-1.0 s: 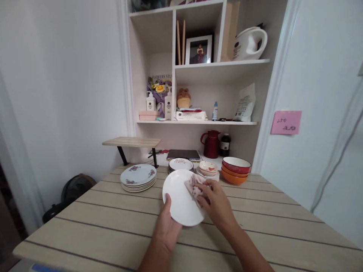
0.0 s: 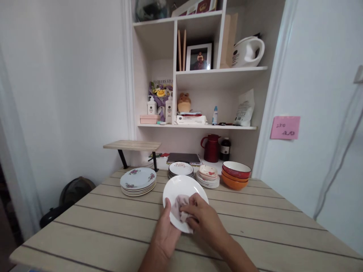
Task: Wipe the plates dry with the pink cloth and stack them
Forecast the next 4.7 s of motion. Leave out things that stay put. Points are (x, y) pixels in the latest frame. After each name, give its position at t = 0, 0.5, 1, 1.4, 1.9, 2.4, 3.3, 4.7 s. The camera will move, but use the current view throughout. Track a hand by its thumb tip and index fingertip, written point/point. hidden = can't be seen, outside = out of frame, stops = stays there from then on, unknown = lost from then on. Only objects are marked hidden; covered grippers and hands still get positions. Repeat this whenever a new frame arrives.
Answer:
plain white plate: (185, 204) (185, 203) (186, 203) (184, 203) (189, 207) (199, 218) (183, 202) (198, 214)
pink cloth: (181, 207) (194, 195) (185, 213) (193, 202) (197, 196) (198, 191) (184, 209) (185, 197)
left hand: (172, 198)/(186, 195) (169, 197)/(183, 192) (172, 197)/(187, 194) (168, 198)/(184, 192) (175, 200)/(188, 195) (185, 205)/(196, 200) (164, 196)/(182, 192) (181, 201)/(194, 198)
right hand: (192, 219)/(180, 213) (200, 204)/(195, 199) (197, 224)/(184, 221) (203, 211)/(194, 206) (207, 206)/(198, 199) (207, 201)/(197, 191) (198, 220)/(190, 221) (196, 207)/(183, 197)

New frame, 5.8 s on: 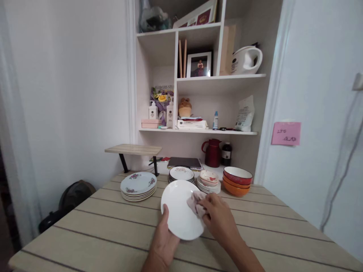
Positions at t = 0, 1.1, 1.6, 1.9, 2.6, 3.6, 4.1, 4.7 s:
plain white plate: (184, 210) (183, 208) (190, 213) (180, 206) (179, 206) (201, 226) (190, 214) (185, 209)
pink cloth: (197, 203) (177, 216) (202, 196) (181, 214) (186, 212) (197, 198) (198, 196) (181, 213)
left hand: (168, 205)/(181, 198) (168, 203)/(180, 201) (173, 206)/(186, 201) (164, 203)/(178, 199) (163, 204)/(177, 197) (187, 212)/(197, 209) (174, 207)/(187, 201) (170, 205)/(185, 202)
right hand: (208, 213)/(199, 206) (188, 229)/(177, 221) (210, 206)/(202, 196) (190, 226)/(180, 219) (197, 222)/(188, 214) (203, 208)/(197, 197) (207, 207)/(199, 197) (192, 226)/(183, 218)

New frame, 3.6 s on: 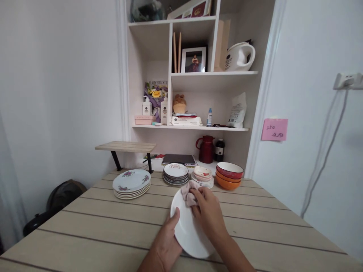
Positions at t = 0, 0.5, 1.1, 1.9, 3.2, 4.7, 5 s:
plain white plate: (194, 221) (183, 209) (178, 205) (180, 208) (186, 213) (188, 217) (173, 204)
pink cloth: (190, 193) (191, 192) (174, 210) (185, 201) (191, 193) (189, 195) (178, 209)
left hand: (180, 208)/(190, 205) (168, 204)/(180, 198) (163, 201)/(178, 198) (164, 202)/(178, 197) (172, 204)/(184, 199) (176, 207)/(183, 200) (163, 202)/(172, 195)
right hand: (196, 204)/(190, 193) (200, 202)/(192, 193) (185, 222)/(176, 214) (194, 213)/(187, 206) (198, 204)/(191, 193) (197, 206)/(188, 195) (187, 220)/(177, 210)

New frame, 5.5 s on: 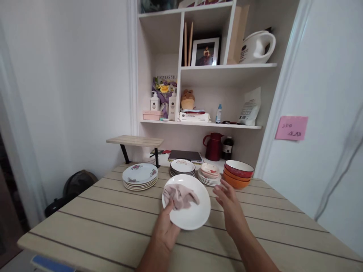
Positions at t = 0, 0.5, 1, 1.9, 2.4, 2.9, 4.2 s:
plain white plate: (186, 202) (187, 202) (195, 196) (188, 199) (196, 197) (203, 200) (199, 199)
pink cloth: (180, 196) (182, 196) (191, 193) (191, 201) (183, 192) (169, 191) (176, 202)
left hand: (175, 197)/(182, 194) (178, 196)/(171, 190) (176, 200)/(179, 186) (185, 212)/(190, 198) (177, 195)/(176, 181) (172, 192)/(169, 181) (188, 200)/(185, 198)
right hand: (214, 185)/(219, 179) (198, 196)/(190, 195) (207, 192)/(197, 191) (200, 192)/(194, 190) (208, 189)/(204, 190) (214, 188)/(209, 187) (210, 190)/(210, 188)

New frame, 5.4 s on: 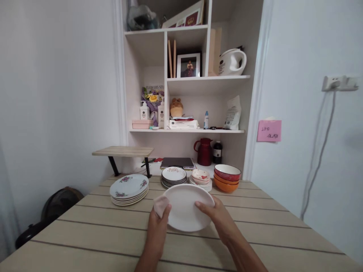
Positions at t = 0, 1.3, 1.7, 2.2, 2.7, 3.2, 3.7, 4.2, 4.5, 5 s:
plain white plate: (188, 208) (185, 207) (188, 216) (187, 201) (180, 199) (191, 209) (183, 208) (180, 202) (188, 211) (189, 202)
pink cloth: (161, 205) (160, 208) (164, 211) (162, 211) (155, 210) (165, 214) (154, 209) (154, 209) (160, 208) (167, 209)
left hand: (171, 205)/(168, 201) (169, 206)/(164, 203) (174, 209)/(168, 198) (175, 208)/(168, 198) (167, 205)/(161, 198) (176, 213)/(172, 207) (168, 206)/(163, 198) (166, 206)/(158, 198) (171, 208)/(166, 199) (180, 214)/(169, 200)
right hand: (197, 201)/(193, 194) (197, 201)/(195, 193) (197, 205)/(199, 203) (197, 197)/(197, 191) (191, 205)/(188, 194) (200, 208)/(201, 205) (193, 201)/(194, 194) (193, 199)/(188, 192) (198, 200)/(191, 199) (201, 198)/(192, 199)

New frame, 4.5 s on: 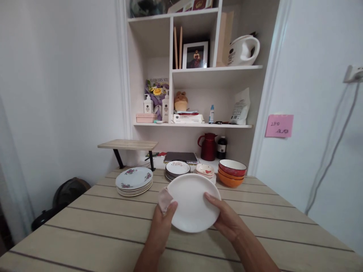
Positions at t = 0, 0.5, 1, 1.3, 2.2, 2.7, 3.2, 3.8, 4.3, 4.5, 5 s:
plain white plate: (193, 202) (193, 194) (182, 208) (188, 204) (180, 213) (180, 215) (178, 214) (187, 205) (173, 216) (179, 210) (184, 204)
pink cloth: (165, 199) (172, 201) (190, 207) (189, 218) (169, 196) (174, 203) (192, 211) (178, 211) (183, 192) (191, 198) (178, 200)
left hand: (176, 199)/(171, 191) (185, 205)/(174, 192) (180, 219)/(177, 185) (170, 228)/(176, 195) (163, 205)/(166, 196) (163, 217)/(176, 200) (188, 214)/(195, 208) (184, 232)/(186, 208) (183, 203)/(190, 186) (194, 210)/(203, 199) (179, 211)/(188, 200)
right hand: (204, 193)/(196, 191) (206, 191)/(196, 191) (195, 196)/(184, 198) (199, 195)/(189, 197) (192, 201)/(183, 204) (192, 200)/(182, 203) (193, 195)/(181, 199) (202, 191)/(189, 194) (193, 195)/(178, 197) (198, 191)/(182, 196) (200, 190)/(186, 193)

